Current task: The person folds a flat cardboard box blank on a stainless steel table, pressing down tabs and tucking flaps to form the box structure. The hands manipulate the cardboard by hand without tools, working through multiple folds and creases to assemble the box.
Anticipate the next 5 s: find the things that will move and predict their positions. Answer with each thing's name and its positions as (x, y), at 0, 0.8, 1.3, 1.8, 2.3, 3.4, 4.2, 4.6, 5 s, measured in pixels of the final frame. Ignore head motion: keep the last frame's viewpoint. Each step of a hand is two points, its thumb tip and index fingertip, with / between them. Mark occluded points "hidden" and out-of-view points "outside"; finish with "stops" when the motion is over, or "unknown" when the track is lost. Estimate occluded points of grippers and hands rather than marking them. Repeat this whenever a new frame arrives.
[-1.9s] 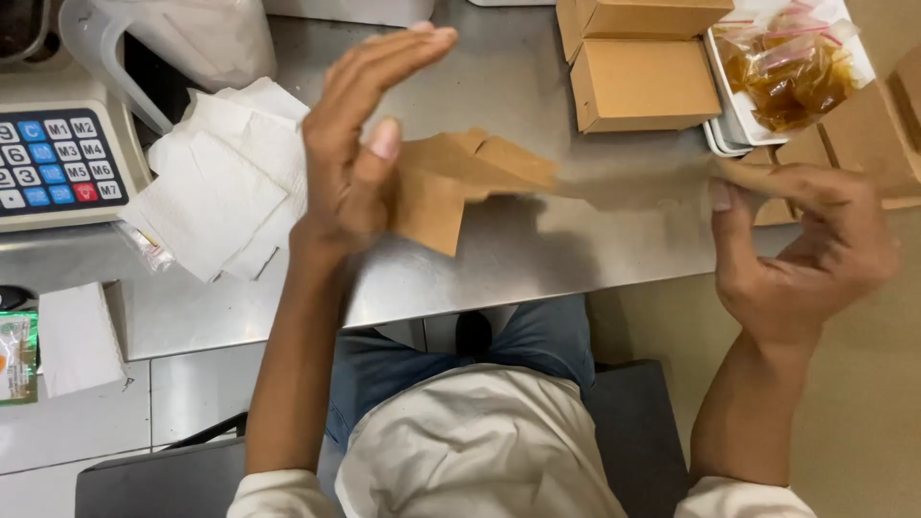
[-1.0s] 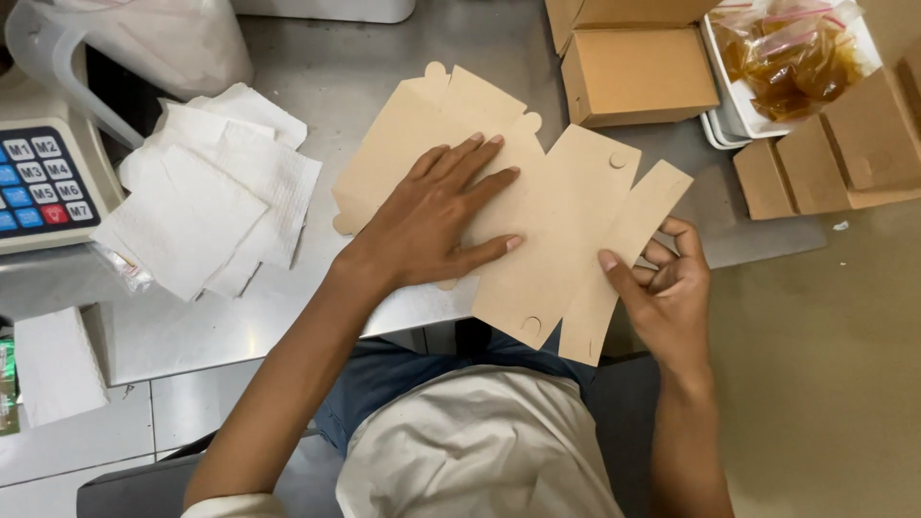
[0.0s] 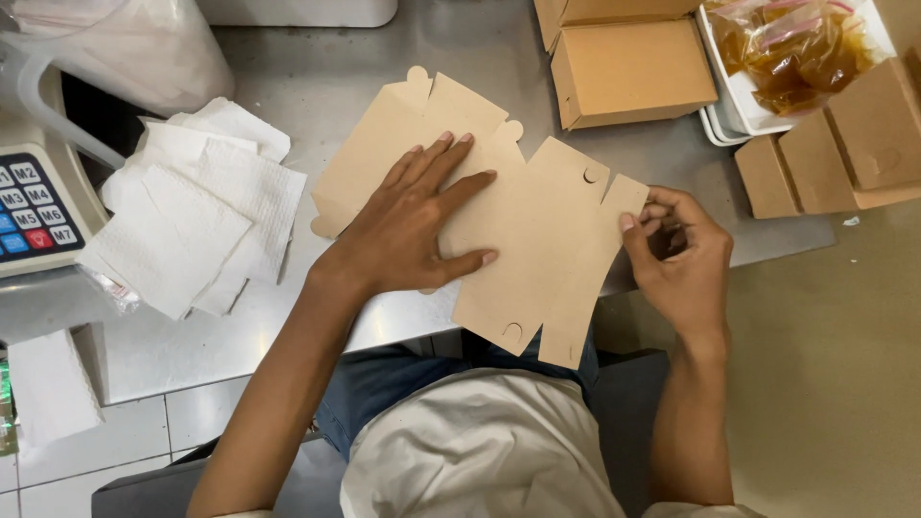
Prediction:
flat brown cardboard box blank: (482, 216) (453, 172) (439, 156) (443, 150) stops
left hand: (488, 262)/(493, 180) (445, 204)/(451, 140) (516, 251)/(511, 161) (510, 251)/(512, 159) (503, 252)/(508, 163) (503, 253)/(508, 161) (503, 250)/(507, 161) (507, 253)/(511, 158) (504, 251)/(510, 153)
right hand: (628, 218)/(638, 202) (553, 278)/(551, 256) (544, 231)/(544, 213) (526, 241)/(536, 179) (518, 270)/(528, 182) (537, 238)/(550, 182) (524, 260)/(535, 182) (524, 270)/(534, 182) (522, 279)/(529, 182)

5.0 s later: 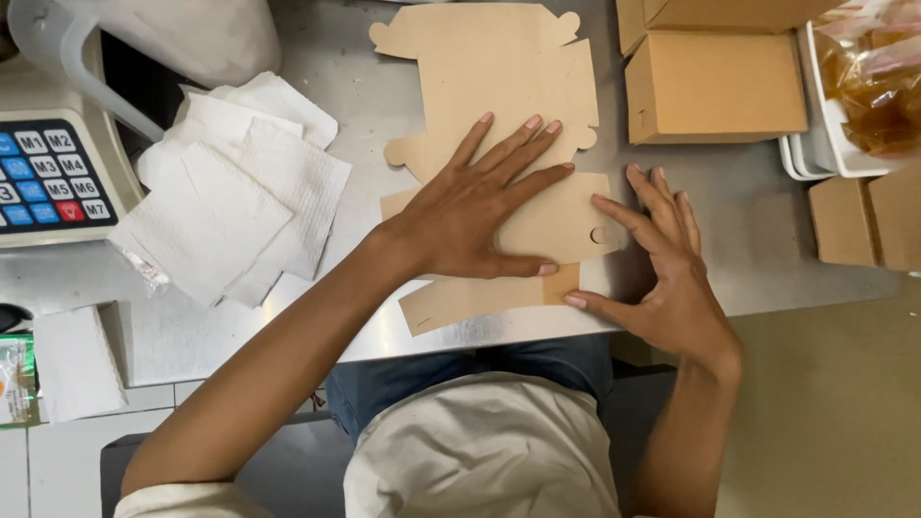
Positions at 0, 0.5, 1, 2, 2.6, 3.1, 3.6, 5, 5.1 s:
left hand: (555, 270)/(575, 166) (555, 270)/(574, 167) (555, 269)/(574, 167) (554, 270)/(573, 169) (397, 317)/(389, 327) (431, 346)/(434, 320) (450, 324)/(458, 313) (457, 328)/(445, 239) (456, 328)/(444, 239)
right hand: (570, 302)/(593, 201) (581, 256)/(606, 190) (574, 274)/(602, 195) (570, 301)/(590, 206) (575, 301)/(581, 225) (570, 303)/(507, 267) (550, 307)/(469, 302) stops

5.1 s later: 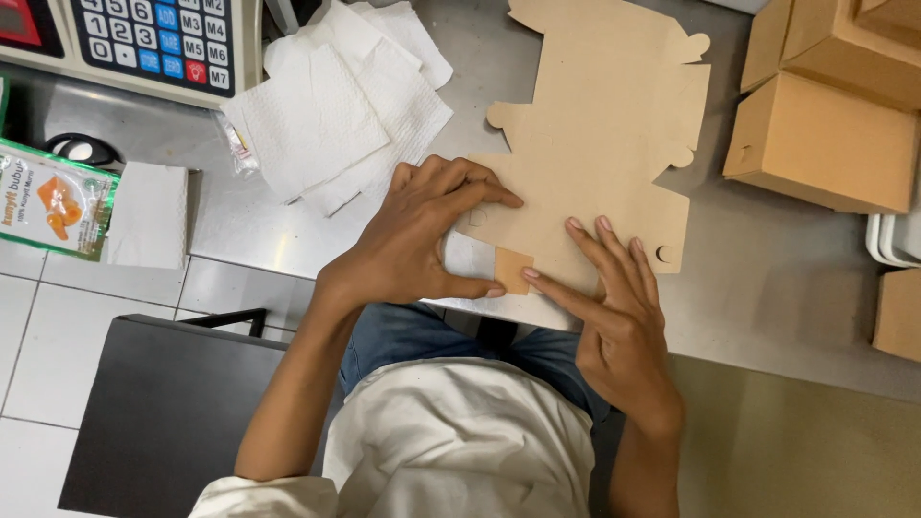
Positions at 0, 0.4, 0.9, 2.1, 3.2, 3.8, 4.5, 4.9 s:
left hand: (506, 295)/(522, 207) (509, 244)/(510, 199) (512, 273)/(517, 197) (511, 247)/(516, 194) (518, 278)/(522, 199) stops
right hand: (600, 299)/(528, 272) (603, 299)/(528, 269) (601, 297)/(529, 269) (597, 296)/(528, 272) (606, 378)/(608, 374) (547, 414)/(555, 418) (634, 407)/(619, 400) (650, 370)/(673, 375)

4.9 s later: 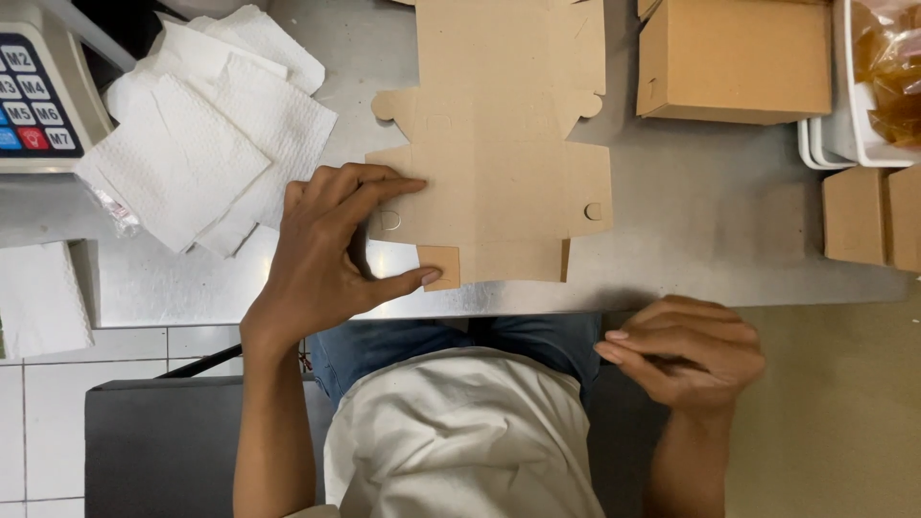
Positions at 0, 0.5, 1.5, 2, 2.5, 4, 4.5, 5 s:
flat brown cardboard box blank: (497, 121) (499, 120) (497, 115) (496, 115) (496, 117) (498, 119) (486, 116) (477, 114)
left hand: (440, 276)/(422, 188) (444, 260)/(426, 188) (557, 306)/(552, 261) (556, 304)/(544, 264) (557, 305)/(541, 265) (538, 318)/(531, 262) (439, 277)/(427, 249) (416, 247)/(379, 176)
right hand: (593, 339)/(617, 340) (571, 242)/(604, 181) (560, 267)/(598, 180) (580, 232)/(600, 187) (572, 232)/(602, 183) (559, 278)/(588, 191) (496, 264)/(527, 177) (453, 258)/(504, 158)

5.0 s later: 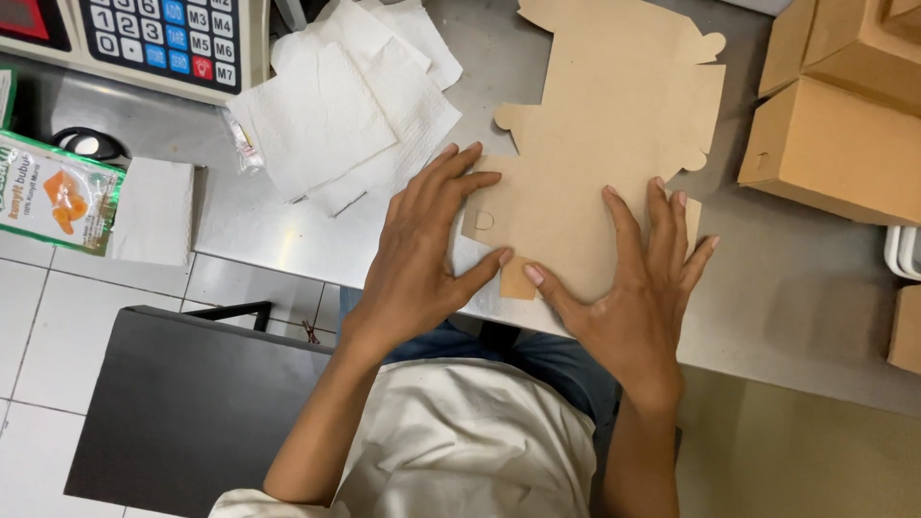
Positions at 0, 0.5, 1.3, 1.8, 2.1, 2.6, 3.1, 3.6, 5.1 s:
left hand: (510, 251)/(497, 177) (513, 280)/(512, 193) (511, 253)/(494, 167) (516, 277)/(509, 187) (512, 286)/(517, 202) (520, 298)/(521, 205) (503, 284)/(532, 242) (518, 298)/(515, 263) (557, 249)/(542, 216)
right hand: (532, 270)/(607, 190) (532, 269)/(607, 188) (533, 269)/(606, 191) (532, 270)/(606, 189) (532, 270)/(606, 189) (534, 269)/(606, 188) (632, 269)/(596, 252) (664, 304)/(665, 293) (623, 292)/(648, 261)

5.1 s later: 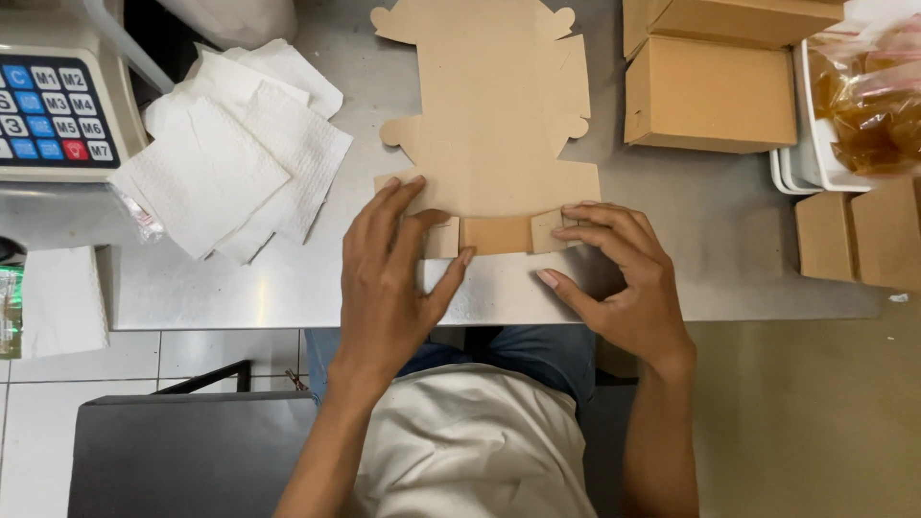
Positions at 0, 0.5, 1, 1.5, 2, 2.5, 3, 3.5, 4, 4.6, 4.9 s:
left hand: (466, 247)/(443, 219) (529, 290)/(518, 218) (521, 290)/(524, 237) (521, 286)/(521, 234) stops
right hand: (542, 272)/(556, 238) (535, 278)/(527, 250) (538, 268)/(555, 266) (529, 274)/(550, 265) (527, 257)/(556, 255) (528, 230)/(555, 234) (528, 239)/(552, 241) (534, 270)/(544, 255) (536, 266)/(558, 258) (533, 243)/(554, 243) (536, 230)/(557, 236)

